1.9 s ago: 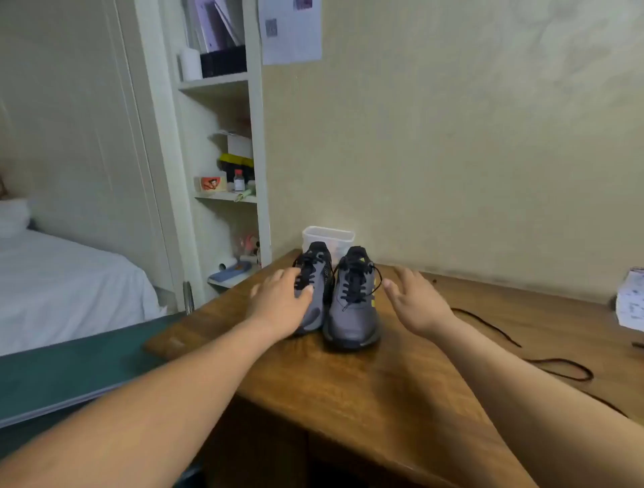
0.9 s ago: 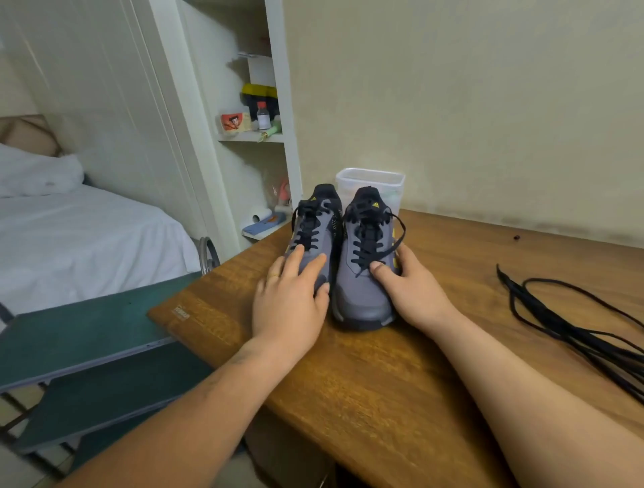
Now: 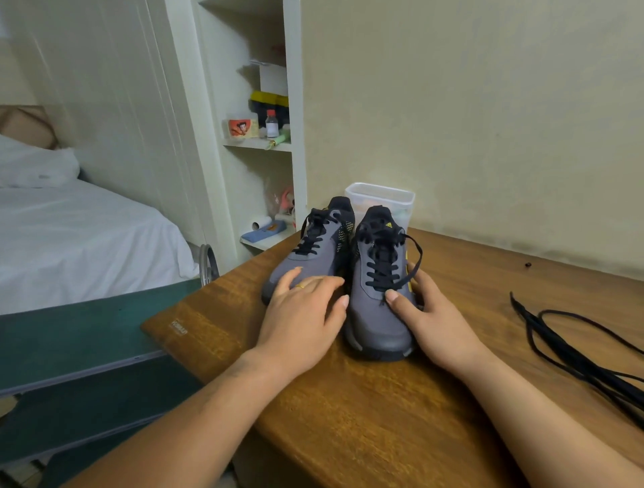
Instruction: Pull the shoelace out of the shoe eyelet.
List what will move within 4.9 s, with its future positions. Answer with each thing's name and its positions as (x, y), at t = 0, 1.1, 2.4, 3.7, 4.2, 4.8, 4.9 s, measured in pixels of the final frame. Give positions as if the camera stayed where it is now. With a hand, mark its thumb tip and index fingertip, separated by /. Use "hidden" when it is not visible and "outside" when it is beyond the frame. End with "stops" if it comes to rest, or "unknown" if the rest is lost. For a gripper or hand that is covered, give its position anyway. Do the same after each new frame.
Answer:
gray sneaker with yellow accents: (380, 288) (399, 337) (395, 329) (409, 334) stops
black shoelace: (385, 256) (396, 276) (394, 281) (419, 282) (421, 277) (430, 283) (435, 278)
left hand: (341, 290)/(342, 277) (373, 291)/(354, 307) (384, 260)/(376, 263) (403, 252)/(393, 265) (380, 256)/(381, 274) (398, 244)/(388, 267) (392, 239)/(390, 260)
right hand: (388, 292)/(397, 262) (459, 221)/(444, 223) (400, 266)/(413, 271) (456, 266)/(450, 284) (479, 241)/(489, 270) (461, 255)/(465, 286) (525, 210)/(525, 231)

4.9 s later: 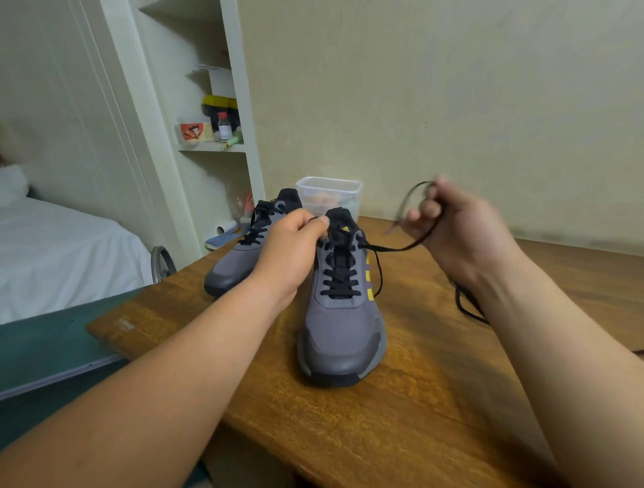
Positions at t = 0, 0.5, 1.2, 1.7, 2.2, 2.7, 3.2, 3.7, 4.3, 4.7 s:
black shoelace: (360, 249) (338, 262) (334, 256) (334, 264) (346, 258) (352, 262) (354, 262) (362, 257) stops
left hand: (322, 218)/(322, 237) (338, 219)/(327, 238) (302, 218)/(298, 234) (259, 237)/(254, 243) (357, 277)/(324, 243) (346, 278)/(328, 241) (344, 280)/(338, 249) (345, 279)/(331, 245) (346, 279)/(328, 242) (345, 280)/(321, 237)
right hand: (430, 180)/(428, 197) (337, 257)/(367, 258) (342, 257)/(374, 273) (345, 255)/(372, 273) (353, 253)/(350, 238) (367, 236)/(366, 252) (354, 233)/(367, 256) (385, 219)/(390, 246) (371, 233)/(385, 261) (381, 221)/(389, 235)

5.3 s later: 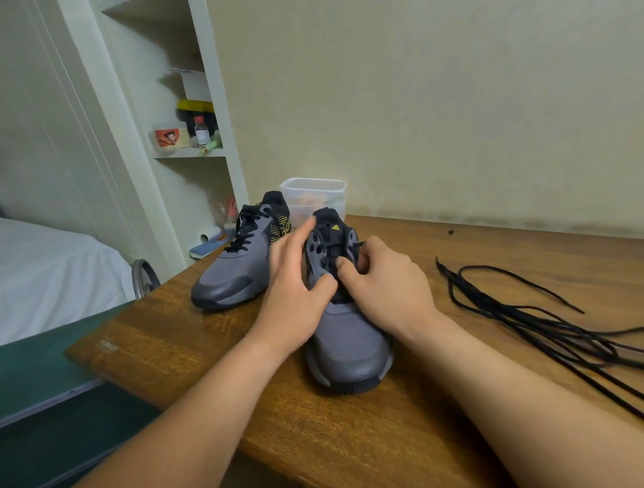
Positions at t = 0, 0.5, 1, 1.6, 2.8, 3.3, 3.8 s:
black shoelace: (337, 269) (329, 267) (325, 271) (320, 252) (345, 282) stops
left hand: (334, 275)/(312, 219) (308, 231)/(313, 244) (314, 229)/(306, 239) (286, 205)/(290, 209) (335, 274)/(313, 265) (333, 287)/(303, 229) (327, 272)/(311, 244)
right hand: (338, 256)/(363, 270) (341, 255)/(367, 285) (340, 255)/(365, 284) (341, 254)/(366, 285) (374, 241)/(374, 236) (353, 249)/(358, 245) (354, 249)/(330, 235)

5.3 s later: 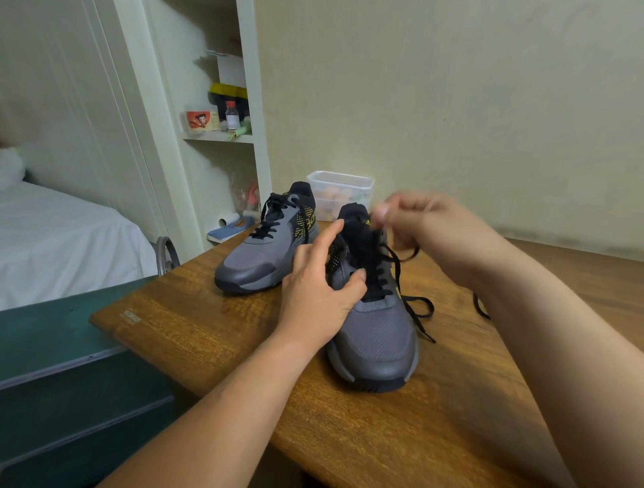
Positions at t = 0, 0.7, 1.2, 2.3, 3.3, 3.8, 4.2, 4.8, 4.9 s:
black shoelace: (382, 272) (375, 279) (372, 284) (379, 263) (365, 278) (367, 279) (382, 284) (366, 280) (366, 280)
left hand: (364, 272)/(343, 219) (360, 275)/(342, 220) (360, 274)/(342, 218) (401, 278)/(386, 264) (280, 264)/(256, 263) (318, 243)/(318, 224) (388, 241)/(385, 238) (392, 247)/(380, 249) (388, 247)/(380, 250)
right hand: (374, 207)/(376, 231) (362, 249)/(369, 256) (357, 246)/(360, 245) (347, 204)/(344, 209) (389, 245)/(394, 256) (398, 236)/(378, 224) (393, 223)/(389, 233) (400, 219)/(388, 231) (402, 220)/(389, 232)

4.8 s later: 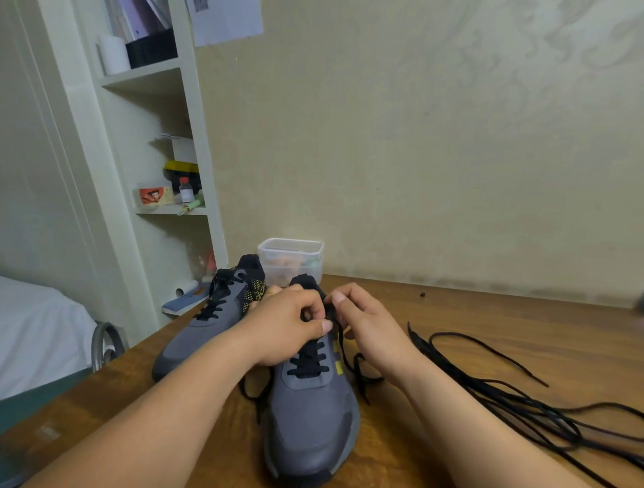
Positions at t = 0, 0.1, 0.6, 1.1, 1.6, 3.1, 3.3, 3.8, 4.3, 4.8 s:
black shoelace: (310, 355) (309, 356) (305, 348) (303, 341) (302, 342) (304, 354) (306, 351) (313, 338) (319, 329) (327, 338)
left hand: (331, 319)/(320, 323) (327, 320)/(319, 324) (304, 318)/(302, 326) (284, 303)/(277, 323) (258, 306)/(252, 336) (301, 355)/(277, 335) (301, 354)/(277, 334) (296, 352)/(273, 333) stops
right hand: (335, 292)/(326, 304) (337, 292)/(328, 305) (341, 297)/(324, 301) (343, 297)/(326, 302) (342, 295)/(324, 303) (301, 333)/(329, 338) (310, 312)/(330, 325) (330, 283)/(345, 299) (352, 266)/(356, 275) (341, 273)/(341, 283)

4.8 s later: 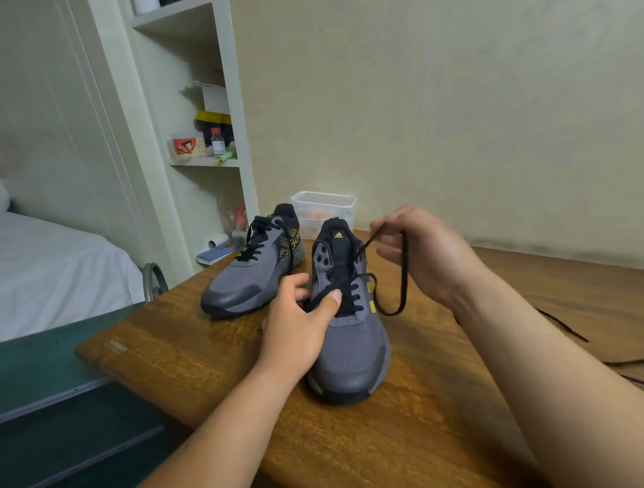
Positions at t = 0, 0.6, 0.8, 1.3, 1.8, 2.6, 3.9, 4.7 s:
gray sneaker with yellow accents: (344, 316) (344, 314) (343, 315) (344, 314) (344, 314) (349, 317) (366, 316) (365, 316)
black shoelace: (367, 279) (347, 293) (348, 295) (346, 293) (341, 295) (335, 280) (364, 295) (371, 294)
left hand: (339, 291)/(312, 272) (328, 288)/(319, 306) (331, 279)/(339, 298) (335, 289)/(340, 260) (337, 280)/(329, 268) (303, 235)/(289, 245) (295, 284)/(283, 311) (366, 306)/(348, 272)
right hand: (385, 217)/(385, 226) (359, 249)/(367, 255) (354, 251)/(368, 270) (363, 255)/(370, 278) (372, 262)/(367, 284) (369, 258)/(369, 280) (388, 245)/(395, 258) (375, 271)/(381, 290)

